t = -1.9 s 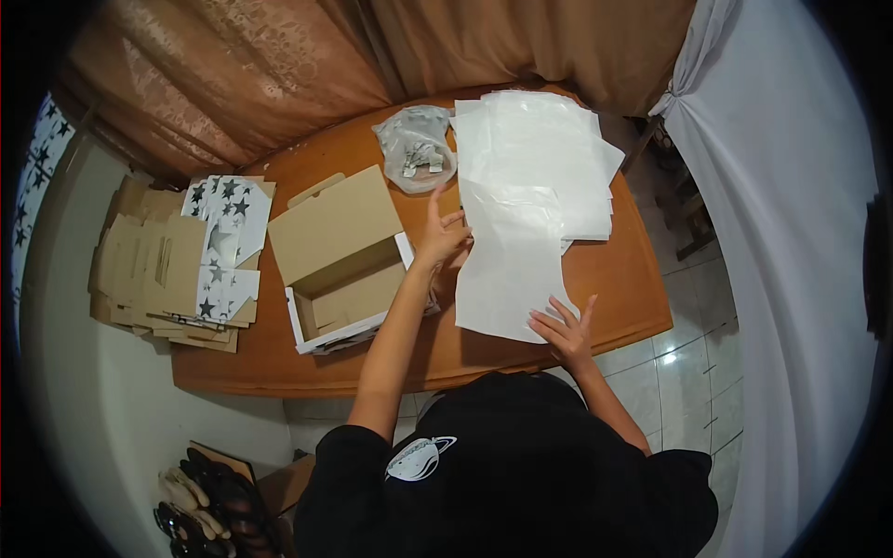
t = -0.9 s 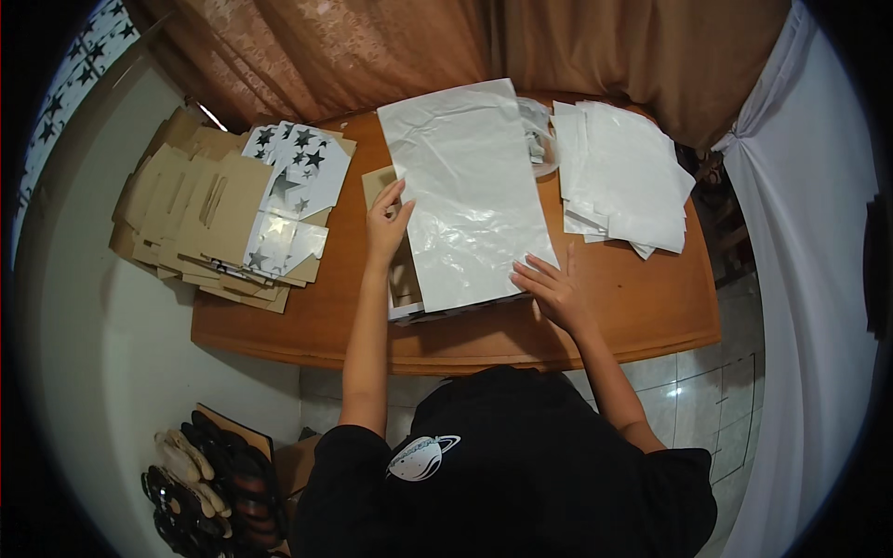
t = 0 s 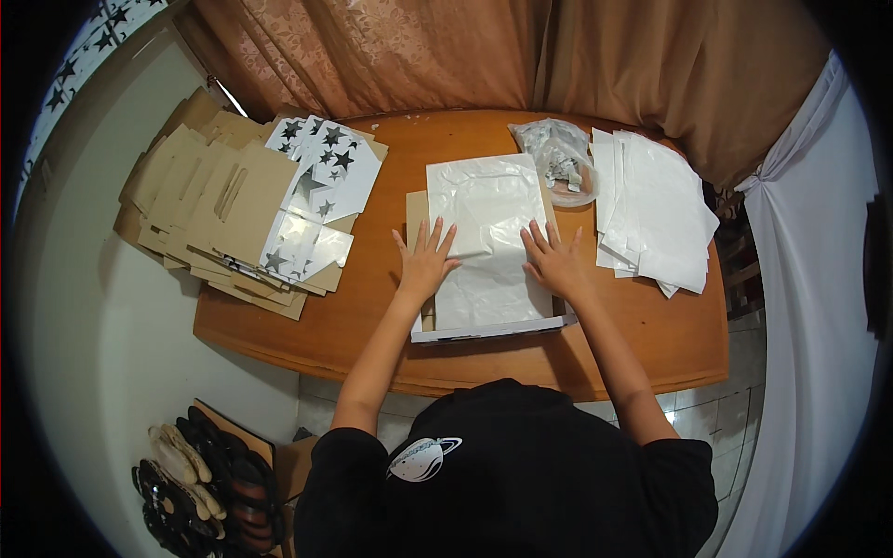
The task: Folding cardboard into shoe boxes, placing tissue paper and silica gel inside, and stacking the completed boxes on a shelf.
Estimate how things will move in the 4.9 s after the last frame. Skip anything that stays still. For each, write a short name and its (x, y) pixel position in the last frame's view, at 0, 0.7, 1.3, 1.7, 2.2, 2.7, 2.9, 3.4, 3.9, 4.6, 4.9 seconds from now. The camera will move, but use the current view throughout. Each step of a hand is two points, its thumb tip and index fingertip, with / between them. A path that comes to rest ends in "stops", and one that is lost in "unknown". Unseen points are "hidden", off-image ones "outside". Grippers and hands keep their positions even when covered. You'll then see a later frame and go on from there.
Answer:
white tissue paper sheet: (487, 240) (482, 238) (490, 256) (484, 258) (486, 244) (490, 265) (490, 265) (490, 265) (490, 265) (485, 257) (485, 254)
left hand: (458, 265)/(454, 229) (477, 311)/(492, 280) (463, 327)/(492, 304) (453, 335)/(480, 292) (501, 293)/(502, 260) (561, 207)/(560, 197) (555, 209)/(549, 204) (559, 177)/(562, 169) (421, 244)/(412, 227) (422, 231)/(404, 220) (437, 238)/(421, 214)
right hand: (526, 264)/(523, 233) (524, 278)/(523, 242) (522, 310)/(495, 287) (528, 309)/(499, 285) (533, 266)/(529, 246) (570, 212)/(568, 199) (569, 208)/(566, 203) (578, 198)/(576, 189) (500, 280)/(503, 259) (538, 219)/(548, 202) (530, 222)/(533, 205)

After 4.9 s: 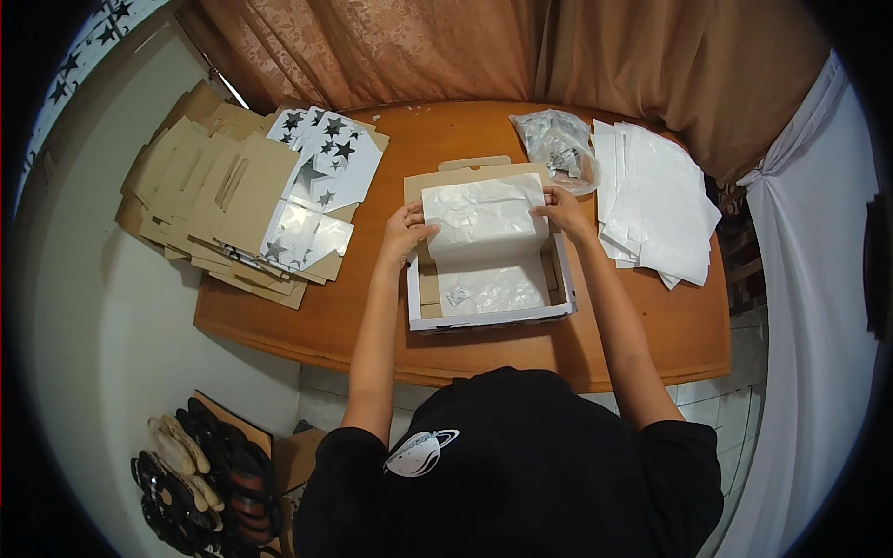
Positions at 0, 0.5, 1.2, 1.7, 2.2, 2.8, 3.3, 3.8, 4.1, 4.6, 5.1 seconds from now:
white tissue paper sheet: (486, 243) (490, 262) (486, 284) (486, 284) hidden hidden hidden hidden hidden hidden hidden
star-patterned cardboard shoe box: (487, 252) (487, 252) (487, 252) (484, 251) (486, 279) stops
left hand: (437, 226)/(422, 203) (421, 258)/(433, 256) (441, 274)/(419, 249) (407, 241)/(400, 230) (407, 277)/(416, 260) (461, 332)/(415, 294) (453, 320)/(419, 292) (455, 323)/(425, 291) (454, 325)/(424, 293) (449, 328)/(433, 302) (478, 332)/(476, 320)
right hand: (531, 211)/(534, 194) (553, 241)/(541, 241) (556, 259)/(564, 233) (561, 226)/(557, 211) (569, 269)/(554, 258) (531, 326)/(537, 285) (534, 319)/(534, 292) (534, 320)/(535, 291) (533, 321)/(534, 293) (533, 310)/(534, 295) (493, 324)/(491, 309)

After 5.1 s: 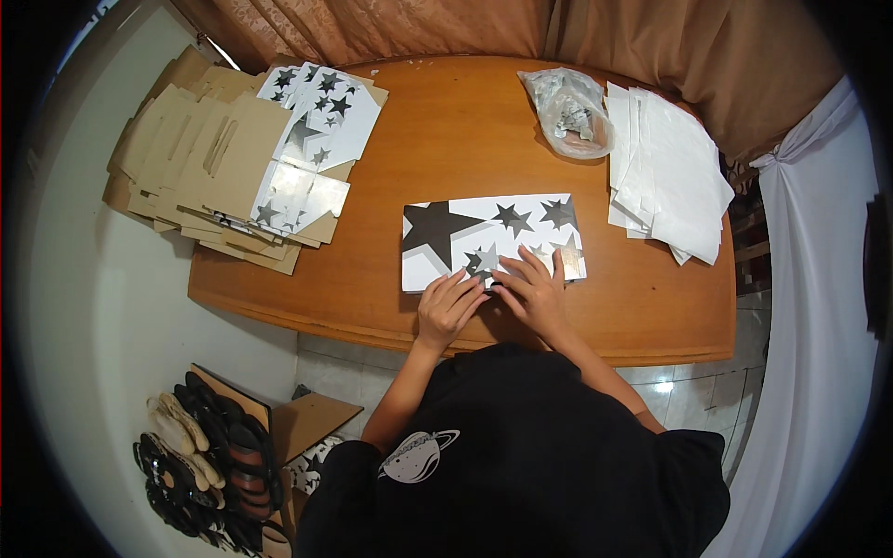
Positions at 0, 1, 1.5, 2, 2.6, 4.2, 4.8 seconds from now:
star-patterned cardboard shoe box: (493, 243) (493, 244) (492, 244) (494, 240) (495, 240) (506, 269) (423, 286)
left hand: (482, 299)/(480, 287) (484, 298)/(482, 290) (481, 297)/(478, 284) (480, 235)/(478, 208) (505, 271)/(500, 215) (522, 347)/(574, 237) (469, 381)/(480, 265)
right hand: (498, 291)/(496, 275) (501, 294)/(496, 276) (501, 294)/(496, 276) (484, 297)/(477, 267) (588, 222)/(593, 200) (588, 265)/(562, 232) (556, 253)/(503, 233)

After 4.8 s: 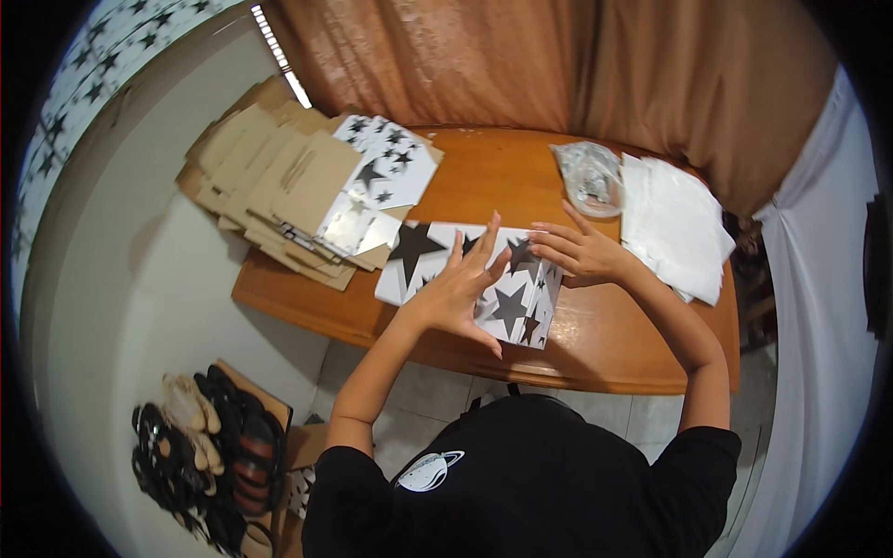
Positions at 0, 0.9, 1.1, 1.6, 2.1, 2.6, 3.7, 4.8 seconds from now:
star-patterned cardboard shoe box: (472, 282) (154, 351) (69, 363) hidden hidden hidden hidden hidden
left hand: (498, 359)/(517, 251) (272, 420)/(203, 441) (181, 446)/(109, 469) unknown
right hand: (571, 276)/(531, 251) (279, 308)/(214, 281) (172, 330)/(95, 317) unknown

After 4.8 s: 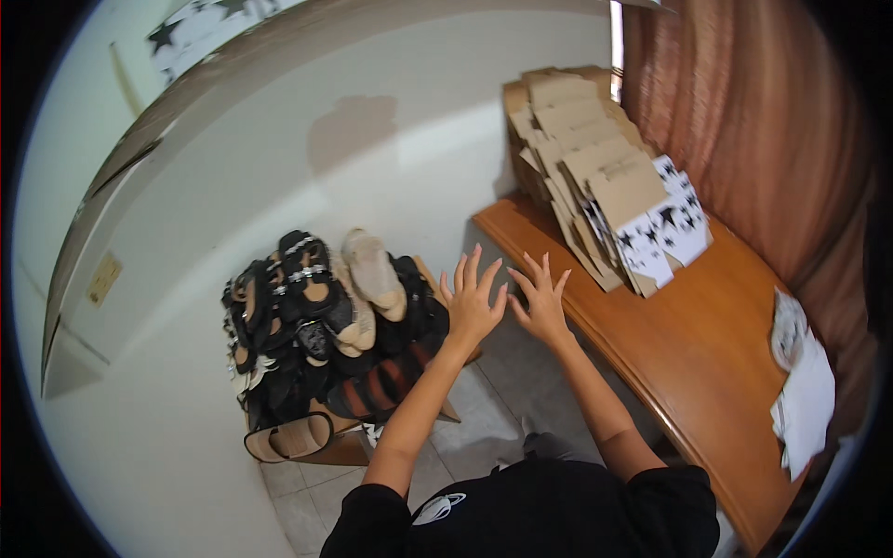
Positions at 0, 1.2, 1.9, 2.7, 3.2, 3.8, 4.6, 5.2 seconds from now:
star-patterned cardboard shoe box blank: (646, 213) (654, 213) (682, 262) (717, 351) (715, 357) (757, 358) (760, 361) (759, 353)
left hand: (501, 288)/(497, 261) (630, 265)/(620, 236) (658, 319)/(656, 297) (684, 364)/(692, 345) (687, 369)/(689, 348) (708, 334)/(699, 302) (701, 341)/(719, 328) (705, 333)/(716, 319)
right hand: (512, 300)/(512, 273) (632, 296)/(638, 277) (646, 326)/(667, 308) (687, 389)/(719, 391) (698, 380)/(711, 363) (756, 413)/(774, 400) (756, 421)/(771, 403) (760, 406)/(773, 391)

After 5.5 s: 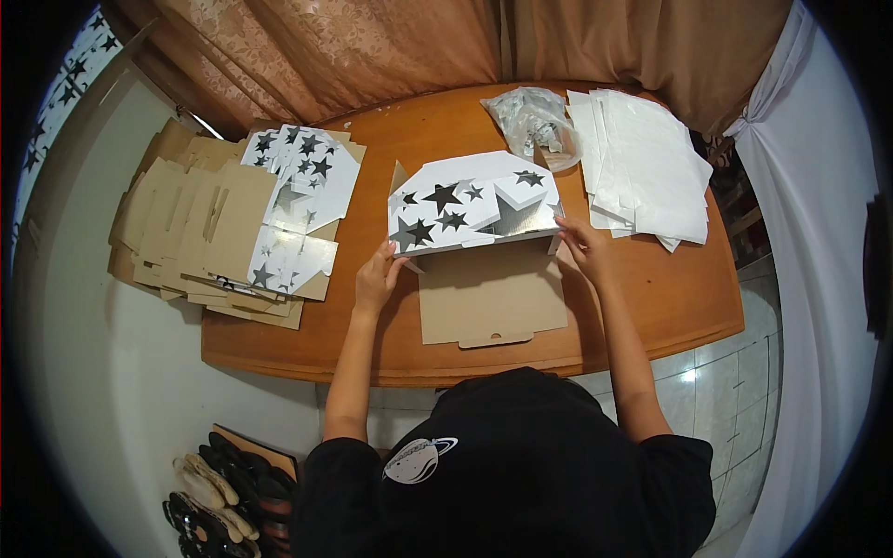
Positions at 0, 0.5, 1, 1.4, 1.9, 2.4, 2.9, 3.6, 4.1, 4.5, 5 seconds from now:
star-patterned cardboard shoe box blank: (477, 229) (485, 232) (484, 243) (485, 250) (486, 262) (484, 260) (473, 263) (483, 267) stops
left hand: (404, 261)/(392, 245) (419, 280)/(401, 267) (430, 308)/(395, 279) (433, 305)/(405, 292) (413, 304)/(413, 304) (434, 316)/(412, 288) (436, 318)/(371, 281) (439, 320)/(427, 292) (450, 316)/(439, 282) (517, 306)/(496, 245) (515, 306)/(497, 244)
right hand: (563, 235)/(559, 221) (570, 258)/(573, 243) (565, 286)/(573, 258) (564, 276)/(569, 256) (563, 290)/(562, 259) (567, 278)/(588, 220) (502, 210)/(509, 168) (528, 259)/(518, 232) (576, 273)/(600, 243) (532, 295)/(546, 255) (516, 302)/(523, 260)

